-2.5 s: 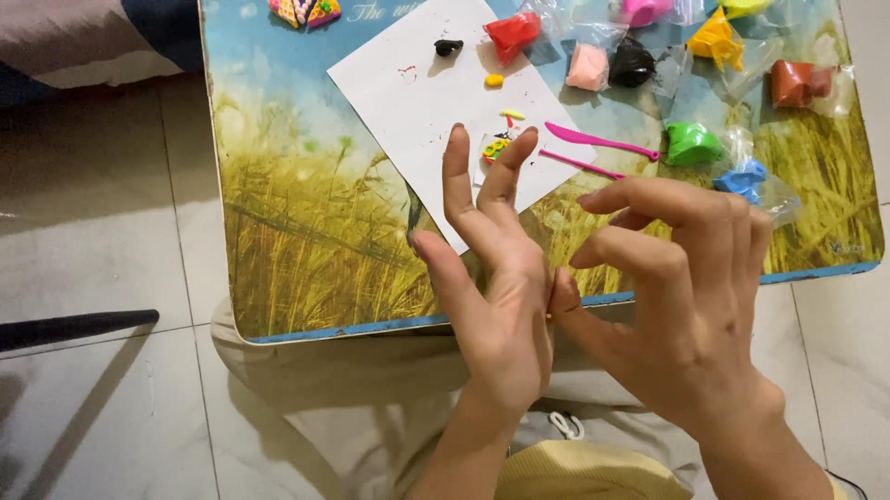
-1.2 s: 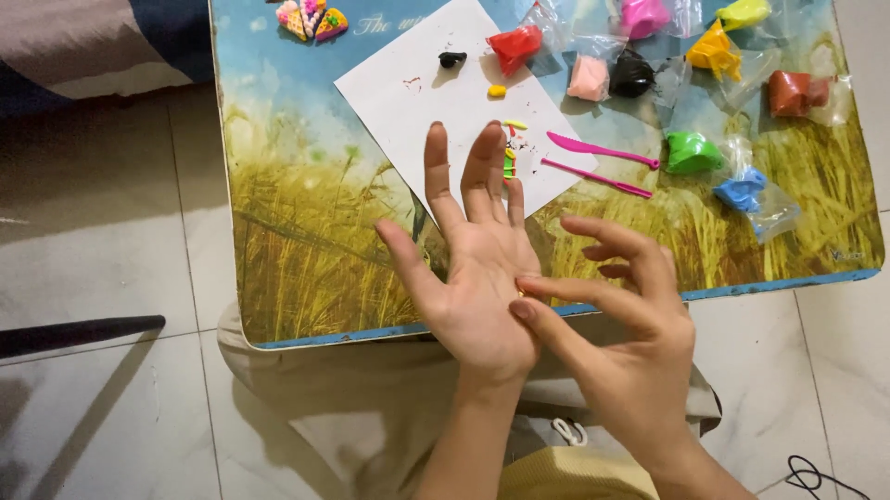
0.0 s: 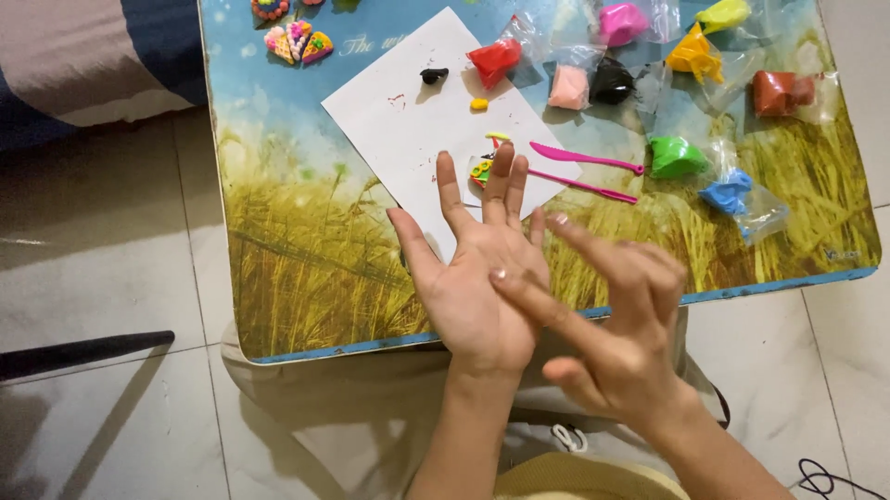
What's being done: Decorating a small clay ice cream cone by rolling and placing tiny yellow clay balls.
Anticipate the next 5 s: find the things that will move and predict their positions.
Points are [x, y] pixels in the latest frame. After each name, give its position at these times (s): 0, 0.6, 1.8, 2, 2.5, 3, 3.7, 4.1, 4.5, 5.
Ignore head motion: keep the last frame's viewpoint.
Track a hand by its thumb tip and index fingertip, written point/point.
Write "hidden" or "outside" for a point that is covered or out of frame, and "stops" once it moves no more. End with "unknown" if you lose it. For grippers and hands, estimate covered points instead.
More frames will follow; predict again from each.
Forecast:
tiny yellow clay strip: hidden hidden hidden hidden [522, 264] [514, 264] [493, 194] [486, 194] stops
left hand: [393, 218]/[451, 153] [405, 217]/[474, 164] [415, 213]/[485, 154] [415, 216]/[485, 160] [417, 220]/[487, 159] [420, 230]/[486, 165] [481, 246]/[451, 202] [488, 254]/[472, 207] [495, 254]/[479, 208] [498, 253]/[477, 208]
right hand: [542, 371]/[500, 278] [552, 371]/[513, 257] [544, 347]/[530, 242] [553, 335]/[527, 244] [527, 282]/[534, 259] [527, 277]/[531, 264] [507, 205]/[507, 191] [503, 209]/[502, 195] [499, 209]/[500, 195] [504, 210]/[511, 187]

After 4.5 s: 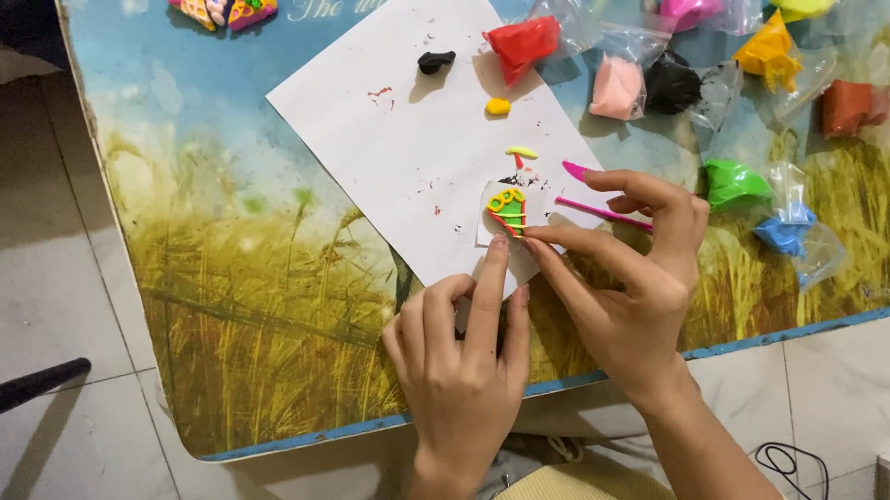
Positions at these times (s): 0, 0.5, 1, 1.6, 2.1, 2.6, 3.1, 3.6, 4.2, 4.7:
left hand: [516, 293]/[501, 241] [520, 291]/[497, 241] [524, 292]/[511, 240] [522, 288]/[512, 237] [526, 291]/[493, 238] [526, 295]/[497, 237] [534, 298]/[499, 238] [530, 317]/[510, 242] [526, 317]/[502, 226] [534, 310]/[500, 228]
right hand: [525, 241]/[533, 228] [530, 240]/[547, 217] [526, 240]/[545, 214] [542, 246]/[560, 219] [550, 293]/[567, 301] [515, 320]/[555, 311] [535, 327]/[565, 320] [532, 326]/[558, 313] [525, 306]/[558, 296] [530, 299]/[564, 288]

